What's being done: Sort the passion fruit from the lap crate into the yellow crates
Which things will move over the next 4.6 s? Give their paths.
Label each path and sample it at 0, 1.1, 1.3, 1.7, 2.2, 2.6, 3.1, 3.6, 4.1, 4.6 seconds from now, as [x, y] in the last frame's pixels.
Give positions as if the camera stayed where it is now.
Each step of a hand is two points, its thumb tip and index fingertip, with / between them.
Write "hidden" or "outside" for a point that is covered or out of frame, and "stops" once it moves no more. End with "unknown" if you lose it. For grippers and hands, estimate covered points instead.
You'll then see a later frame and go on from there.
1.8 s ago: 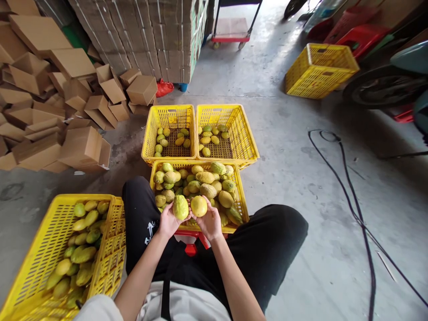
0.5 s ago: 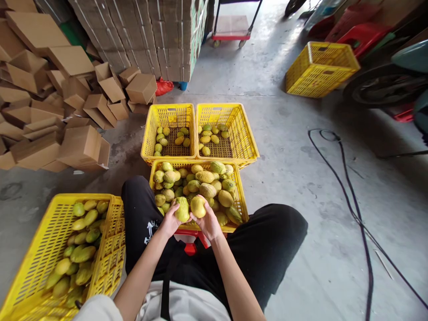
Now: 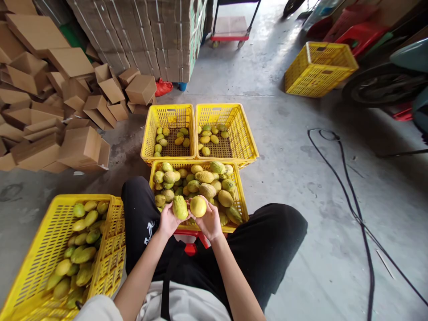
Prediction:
right hand: [208, 202]/[201, 196] [206, 203]/[202, 196] [202, 206]/[202, 197] [201, 206]/[202, 198] [209, 204]/[209, 194] [202, 205]/[200, 198] [207, 203]/[201, 195] [203, 203]/[200, 197] [203, 206]/[203, 199] [204, 206]/[204, 206]

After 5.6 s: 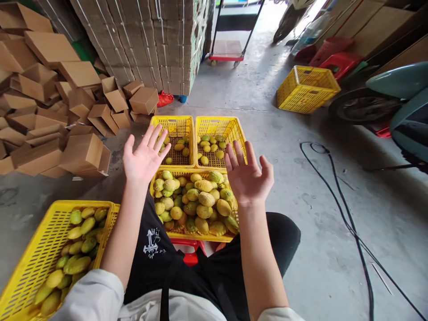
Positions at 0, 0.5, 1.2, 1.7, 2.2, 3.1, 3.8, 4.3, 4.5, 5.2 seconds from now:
oblong yellow passion fruit: [167, 203] [167, 203] [161, 206] [164, 207] [178, 206] [176, 219] [178, 219] [174, 219] [175, 215] [175, 214]
large wrinkled yellow-green passion fruit: [207, 199] [207, 199] [207, 199] [206, 196] [208, 201] [201, 220] [199, 216] [204, 211] [205, 211] [201, 213]
left hand: [135, 134]/[154, 122] [169, 152]/[174, 144] [167, 211]/[163, 204] [171, 208]/[165, 202] [179, 202]/[172, 195] [173, 208]/[182, 208] [176, 209]/[181, 210] [172, 207]/[178, 208] [170, 207]/[176, 205] [170, 207]/[177, 204]
right hand: [261, 156]/[251, 142] [234, 167]/[229, 159] [212, 197]/[212, 194] [203, 203]/[206, 195] [212, 190]/[207, 191] [207, 208]/[199, 206] [205, 212]/[199, 209] [210, 206]/[203, 205] [211, 207]/[205, 205] [209, 208]/[201, 205]

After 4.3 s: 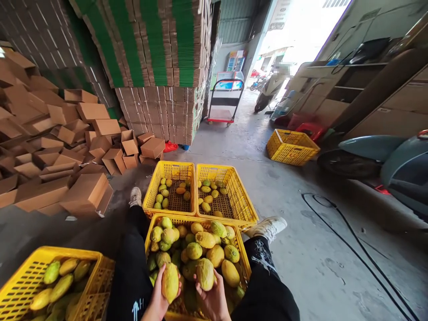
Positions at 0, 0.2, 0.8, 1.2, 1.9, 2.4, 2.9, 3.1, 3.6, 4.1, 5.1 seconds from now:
oblong yellow passion fruit: [170, 283] [171, 277] [172, 275] [170, 276] [171, 272] [172, 273] [174, 273] [173, 277] [172, 279] [175, 280] [172, 278]
right hand: [213, 268]/[204, 264] [214, 269]/[206, 266] [211, 270]/[202, 265] [214, 271]/[204, 266] [209, 269]/[199, 265] [203, 274]/[203, 260] [209, 273]/[201, 269] [205, 276]/[199, 270] [212, 274]/[202, 260] [211, 274]/[200, 264] [206, 273]/[200, 263]

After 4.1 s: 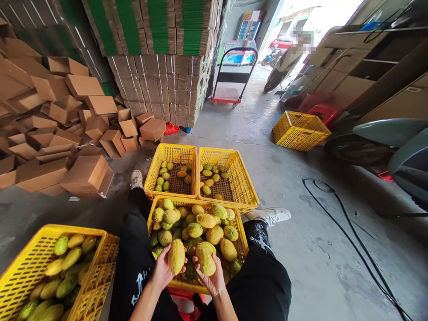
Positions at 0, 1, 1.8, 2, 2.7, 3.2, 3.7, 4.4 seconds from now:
large wrinkled yellow-green passion fruit: [205, 259] [201, 255] [202, 255] [196, 255] [200, 252] [202, 253] [206, 253] [205, 252]
left hand: [172, 245]/[179, 241] [169, 244]/[176, 241] [166, 244]/[170, 236] [167, 243]/[172, 238] [167, 244]/[175, 240] [171, 244]/[179, 243] [170, 244]/[178, 240] [167, 244]/[175, 239]

